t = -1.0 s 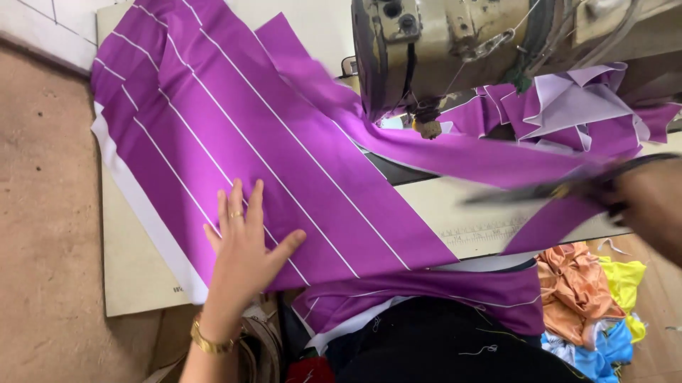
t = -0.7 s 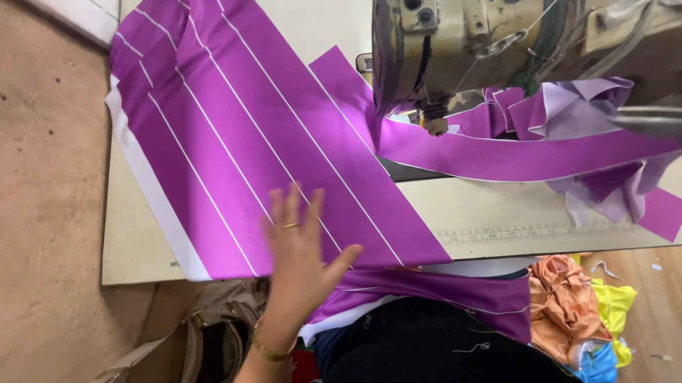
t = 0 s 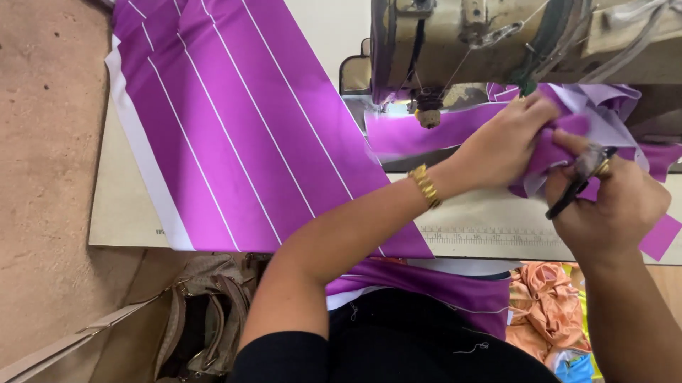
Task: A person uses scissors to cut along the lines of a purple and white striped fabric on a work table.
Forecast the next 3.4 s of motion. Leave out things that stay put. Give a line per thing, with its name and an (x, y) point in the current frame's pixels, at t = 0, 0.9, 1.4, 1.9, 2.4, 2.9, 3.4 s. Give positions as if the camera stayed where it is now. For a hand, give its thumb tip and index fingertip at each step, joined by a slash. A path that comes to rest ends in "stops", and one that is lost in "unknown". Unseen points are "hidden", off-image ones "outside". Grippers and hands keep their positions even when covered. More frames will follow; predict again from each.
black scissors: (584, 176) (444, 240) (426, 276) (440, 267) (443, 272) (434, 275) (420, 279)
purple fabric with white stripes: (240, 133) (236, 137) (254, 138) (256, 140) (257, 139) (252, 124) (259, 145)
pile of purple fabric strips: (591, 133) (539, 154) stops
left hand: (554, 135)/(553, 130) (328, 136)/(295, 87) (357, 204)/(321, 155) (368, 219)/(331, 164) (370, 220)/(330, 163) (321, 89)/(288, 52) (364, 218)/(328, 138)
right hand: (579, 158)/(560, 134) (471, 278)/(441, 268) (457, 296)/(424, 309) (459, 301)/(440, 299) (465, 310)/(450, 312) (450, 308)/(440, 314) (434, 312)/(423, 316)

